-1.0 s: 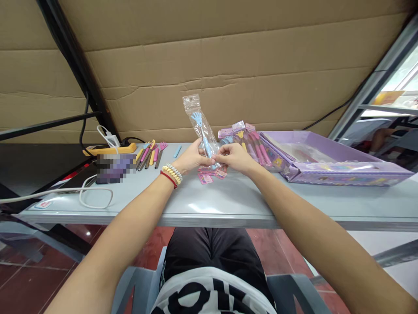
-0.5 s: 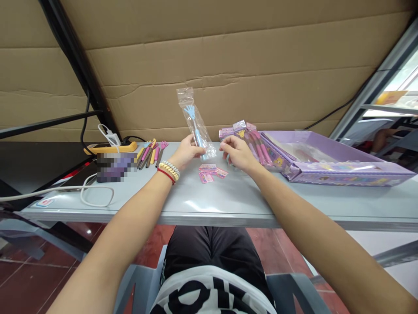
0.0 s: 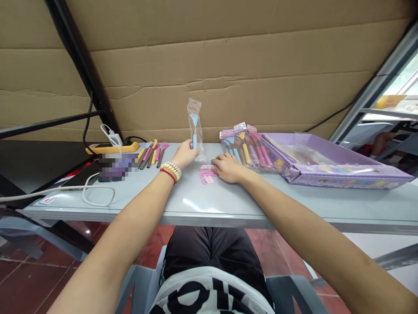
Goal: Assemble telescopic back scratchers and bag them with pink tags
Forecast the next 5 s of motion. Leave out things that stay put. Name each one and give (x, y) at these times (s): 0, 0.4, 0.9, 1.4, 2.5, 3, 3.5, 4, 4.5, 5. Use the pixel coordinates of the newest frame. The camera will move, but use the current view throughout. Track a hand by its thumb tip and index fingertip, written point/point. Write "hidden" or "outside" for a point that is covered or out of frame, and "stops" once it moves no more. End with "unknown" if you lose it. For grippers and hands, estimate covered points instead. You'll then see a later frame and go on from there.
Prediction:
blue back scratcher in clear bag: (195, 131) (197, 130) (217, 143) (220, 149) (214, 153) stops
pink paper tag: (212, 167) (212, 165) (235, 133) (247, 131) (257, 127) (258, 128) (259, 131) (253, 136) stops
left hand: (200, 154)/(200, 147) (198, 155)/(200, 145) (203, 167)/(212, 157) (206, 173)/(215, 161) (195, 166)/(205, 157) stops
right hand: (212, 167)/(211, 165) (216, 166)/(215, 165) (239, 138)/(240, 141) (245, 141)/(246, 143) (260, 132)/(268, 131) (258, 136)/(266, 127) (257, 133)/(258, 128) (251, 139)/(258, 130) (253, 140)/(250, 137) (253, 143)/(251, 138)

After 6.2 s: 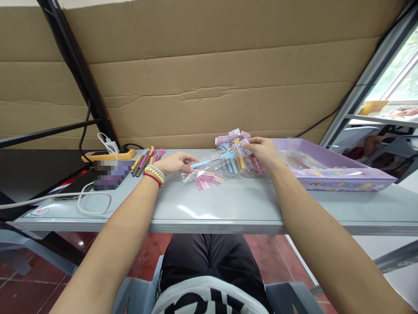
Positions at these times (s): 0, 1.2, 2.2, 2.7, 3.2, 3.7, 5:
blue back scratcher in clear bag: (212, 161) (216, 131) (203, 137) (210, 139) (213, 137) (245, 138) (238, 144)
pink paper tag: (244, 147) (229, 104) (202, 111) (209, 111) (209, 112) (243, 118) (242, 135)
left hand: (195, 174)/(201, 166) (206, 159)/(204, 149) (209, 165)/(204, 153) (213, 168)/(209, 155) (210, 168)/(218, 156) (212, 171)/(214, 164) (196, 165)/(199, 163)
right hand: (242, 146)/(244, 147) (203, 170)/(211, 172) (214, 166)/(211, 159) (206, 168)/(219, 174) (211, 167)/(225, 170) (242, 153)/(247, 158) (235, 151)/(236, 153)

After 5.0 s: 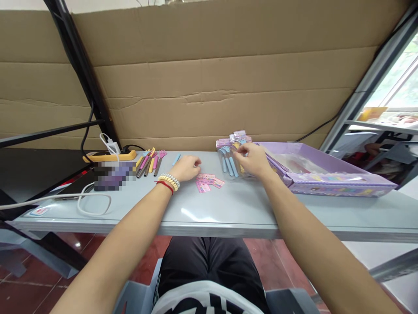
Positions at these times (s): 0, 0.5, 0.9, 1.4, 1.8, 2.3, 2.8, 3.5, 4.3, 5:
light blue handle sleeve: (177, 159) (177, 160) (177, 160) (177, 161) (178, 160) (194, 153) (209, 163) (211, 164) (204, 167) (200, 155)
left hand: (197, 168)/(200, 166) (182, 165)/(180, 160) (178, 165)/(172, 163) (179, 163)/(172, 164) (172, 164)/(170, 163) (185, 157)/(185, 161) (196, 162)/(198, 164) (207, 166)/(210, 165) (206, 181)/(200, 177) (203, 158)/(199, 163)
right hand: (236, 154)/(237, 156) (225, 165)/(232, 169) (224, 166)/(229, 171) (223, 168)/(226, 172) (222, 168)/(225, 172) (222, 167)/(218, 159) (220, 166)/(218, 163) (215, 167)/(212, 163) (209, 177)/(214, 173) (211, 181)/(212, 180)

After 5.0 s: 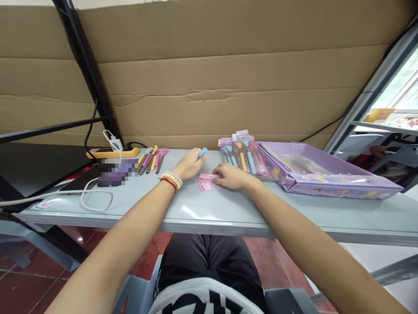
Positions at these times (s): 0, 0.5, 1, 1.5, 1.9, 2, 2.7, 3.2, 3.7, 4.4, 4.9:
light blue handle sleeve: (202, 154) (200, 160) (194, 161) (192, 163) (190, 164) (189, 165) (183, 168) (183, 168) (183, 168) (186, 166) (188, 164)
blue claw on telescopic metal rod: (144, 160) (144, 160) (144, 160) (144, 160) (144, 160) (144, 160) hidden hidden hidden (231, 160) (233, 154)
left hand: (205, 156)/(201, 162) (202, 163)/(198, 168) (193, 166)/(191, 168) (191, 167)/(188, 169) (188, 167)/(186, 168) (189, 167)/(186, 167) (154, 155)/(144, 157) (153, 158)/(145, 158) unknown
right hand: (213, 180)/(213, 178) (213, 180)/(214, 178) (225, 164)/(222, 165) (237, 164)/(237, 164) (234, 165)/(233, 163) (233, 165)/(233, 163) (232, 164)/(232, 162) (232, 165)/(231, 163) (231, 165)/(231, 163) (217, 163)/(211, 158) (220, 153)/(219, 157)

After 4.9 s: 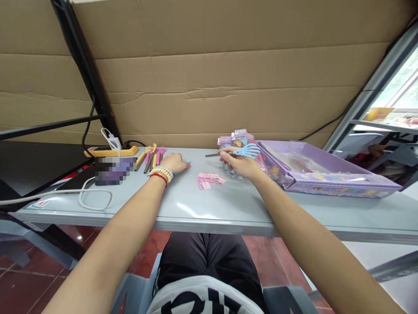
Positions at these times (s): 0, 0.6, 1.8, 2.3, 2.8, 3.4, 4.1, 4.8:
light blue handle sleeve: (187, 163) (195, 158) (195, 158) (195, 161) (194, 162) (194, 161) (181, 155) (201, 156)
blue claw on telescopic metal rod: (233, 153) (233, 153) (234, 151) (236, 152) (234, 155) (232, 156) (217, 154) (224, 155)
left hand: (189, 164)/(181, 162) (198, 161)/(197, 161) (203, 159)/(197, 165) (205, 162)/(192, 168) (201, 166)/(190, 171) (200, 164)/(191, 169) (180, 159)/(178, 162) (194, 161)/(191, 158)
right hand: (219, 152)/(219, 155) (220, 151)/(221, 156) (246, 130)/(225, 151) (235, 146)/(226, 152) (234, 150)/(225, 154) (230, 152)/(222, 155) (232, 143)/(231, 146) (219, 151)/(234, 160)

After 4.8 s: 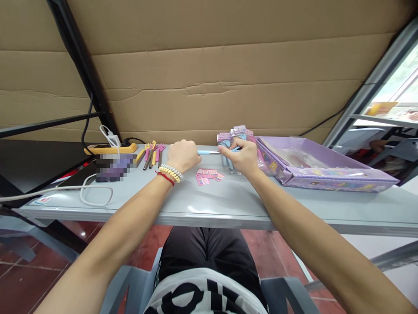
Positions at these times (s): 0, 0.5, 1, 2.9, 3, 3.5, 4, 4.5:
light blue handle sleeve: (201, 153) (203, 137) (200, 143) (200, 148) (203, 150) (203, 155) (199, 151) (200, 157)
blue claw on telescopic metal rod: (223, 152) (233, 143) (230, 146) (230, 149) (229, 150) (221, 154) (224, 153) (221, 155)
left hand: (194, 157)/(191, 155) (165, 243)/(167, 236) (86, 161)/(76, 165) (183, 216)/(178, 210) (204, 176)/(204, 172) (207, 157)/(201, 157) (190, 154)/(188, 153) (196, 158)/(193, 160)
right hand: (219, 148)/(233, 156) (232, 137)/(243, 148) (228, 140)/(238, 149) (229, 140)/(238, 150) (227, 143)/(236, 152) (220, 147)/(229, 155) (230, 148)/(237, 156) (229, 148)/(235, 156)

